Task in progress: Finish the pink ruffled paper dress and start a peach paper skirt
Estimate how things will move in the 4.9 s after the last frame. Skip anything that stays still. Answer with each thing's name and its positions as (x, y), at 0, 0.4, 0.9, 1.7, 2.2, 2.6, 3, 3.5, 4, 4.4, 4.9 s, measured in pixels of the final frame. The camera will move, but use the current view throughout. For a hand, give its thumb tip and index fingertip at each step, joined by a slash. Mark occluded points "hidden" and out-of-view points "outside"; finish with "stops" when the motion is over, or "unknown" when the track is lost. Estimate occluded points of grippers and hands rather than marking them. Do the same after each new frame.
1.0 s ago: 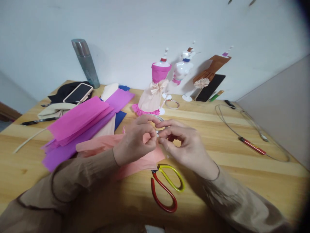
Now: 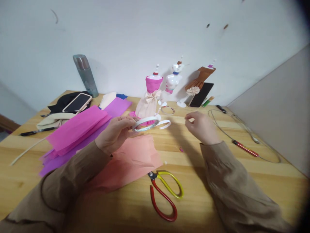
white tape roll: (146, 124) (143, 122) (144, 122) (149, 127) (153, 134) (150, 126) (150, 126) (149, 125) (149, 126) (152, 134) (161, 127)
red and yellow scissors: (161, 188) (157, 188) (198, 182) (182, 159) (189, 160) (184, 170) (190, 215) (165, 199) stops
short strip of white tape: (166, 122) (158, 127) (159, 122) (168, 122) (168, 136) (168, 147) stops
left hand: (138, 121)/(137, 125) (136, 119)/(135, 121) (135, 119)/(135, 120) (140, 124)/(137, 130) (146, 132)/(143, 136) (141, 124)/(139, 129) (141, 123)/(139, 127) (141, 122)/(138, 127) (140, 124)/(138, 129) (148, 134)/(145, 136) (141, 131)/(138, 133)
right hand: (191, 121)/(188, 120) (165, 194)/(156, 188) (198, 186)/(195, 180) (183, 155)/(170, 150) (184, 155)/(175, 152) (186, 175)/(179, 158) (188, 202)/(186, 207) (167, 166)/(154, 158) (180, 137)/(174, 137) (164, 134)/(154, 131) (172, 128)/(170, 133)

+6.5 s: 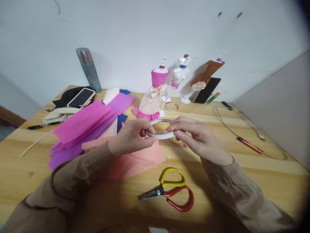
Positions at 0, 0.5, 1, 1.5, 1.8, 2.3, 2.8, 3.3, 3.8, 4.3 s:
white tape roll: (160, 129) (161, 123) (160, 123) (155, 116) (160, 130) (133, 115) (116, 107) (108, 89) (102, 94) (105, 94)
peach crepe paper sheet: (132, 162) (132, 162) (132, 162) (132, 162) (132, 162) (132, 162) (123, 157) (133, 129) (145, 156) (130, 131)
left hand: (153, 136)/(153, 137) (151, 132)/(153, 136) (154, 135)/(151, 141) (149, 125)/(150, 127) (153, 133)/(152, 135) (124, 120)/(130, 121) (106, 114)/(112, 114) (94, 103)/(102, 104) (92, 109)/(100, 109) (92, 109)/(99, 107)
right hand: (175, 132)/(167, 132) (175, 132)/(166, 128) (162, 139)/(159, 137) (201, 117)/(207, 134) (184, 130)/(175, 111) (171, 134)/(168, 134) (148, 164)/(134, 146) (159, 135)/(160, 141) (172, 142)/(173, 148) (154, 139)/(155, 144)

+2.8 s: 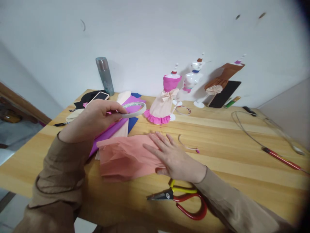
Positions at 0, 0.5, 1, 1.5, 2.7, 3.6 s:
white tape roll: (131, 109) (128, 94) (125, 98) (127, 99) (154, 164) (162, 156)
peach crepe paper sheet: (135, 156) (145, 130) (156, 156) (142, 132) (154, 123) (148, 134)
left hand: (121, 115)/(126, 115) (115, 106)/(122, 106) (115, 110)/(121, 110) (114, 111)/(120, 109) (144, 161)/(145, 170) (138, 130)/(136, 133)
right hand: (158, 166)/(144, 147) (170, 137)/(171, 144) (184, 145)/(185, 151) (165, 141)/(165, 147) (174, 135)/(178, 140) (161, 141)/(157, 131)

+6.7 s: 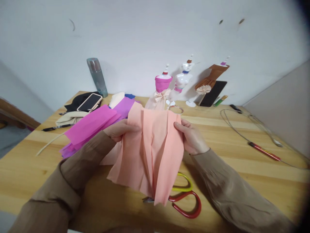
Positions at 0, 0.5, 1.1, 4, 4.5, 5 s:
red and yellow scissors: (178, 195) (178, 195) (178, 195) (201, 206) (192, 200) (190, 197)
peach crepe paper sheet: (149, 152) (155, 141) (154, 136) (144, 140) (142, 149) (143, 151)
left hand: (143, 130)/(146, 127) (141, 123)/(145, 119) (133, 120)/(138, 107) (120, 133)/(132, 128) (111, 147)/(110, 152) (122, 171)/(110, 177)
right hand: (172, 122)/(171, 119) (182, 114)/(175, 114) (189, 117)/(188, 112) (201, 205)/(183, 191) (205, 201)/(177, 184) unknown

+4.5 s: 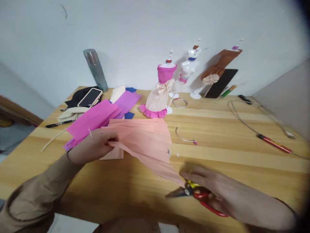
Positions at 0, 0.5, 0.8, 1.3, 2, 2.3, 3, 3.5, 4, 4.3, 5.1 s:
peach crepe paper sheet: (144, 144) (145, 146) (147, 142) (138, 119) (143, 118) (144, 119) (144, 119) (144, 121) (144, 122) (142, 123) (141, 122)
left hand: (113, 142)/(112, 147) (125, 166)/(113, 172) (125, 160)/(110, 166) (104, 115)/(100, 120) (115, 108)/(114, 110) (112, 101)/(112, 102) (110, 107)/(110, 107) (111, 104)/(110, 106) (114, 106)/(113, 97) (114, 107)/(114, 100) (113, 107)/(109, 109)

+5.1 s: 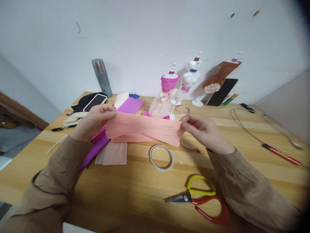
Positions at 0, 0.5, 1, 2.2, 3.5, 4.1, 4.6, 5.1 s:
peach crepe paper sheet: (145, 129) (146, 129) (143, 139) (142, 134) (142, 133) (141, 132) (143, 132) (144, 129)
left hand: (119, 114)/(115, 116) (113, 114)/(108, 115) (111, 137)/(111, 137) (112, 124)/(114, 123) (114, 125)/(110, 126) (113, 121)/(110, 121) unknown
right hand: (180, 125)/(181, 127) (183, 126)/(186, 128) (174, 148)/(179, 147) (174, 131)/(178, 134) (176, 128)/(177, 129) (173, 127)/(175, 130) (179, 126)/(180, 128) (182, 122)/(182, 125)

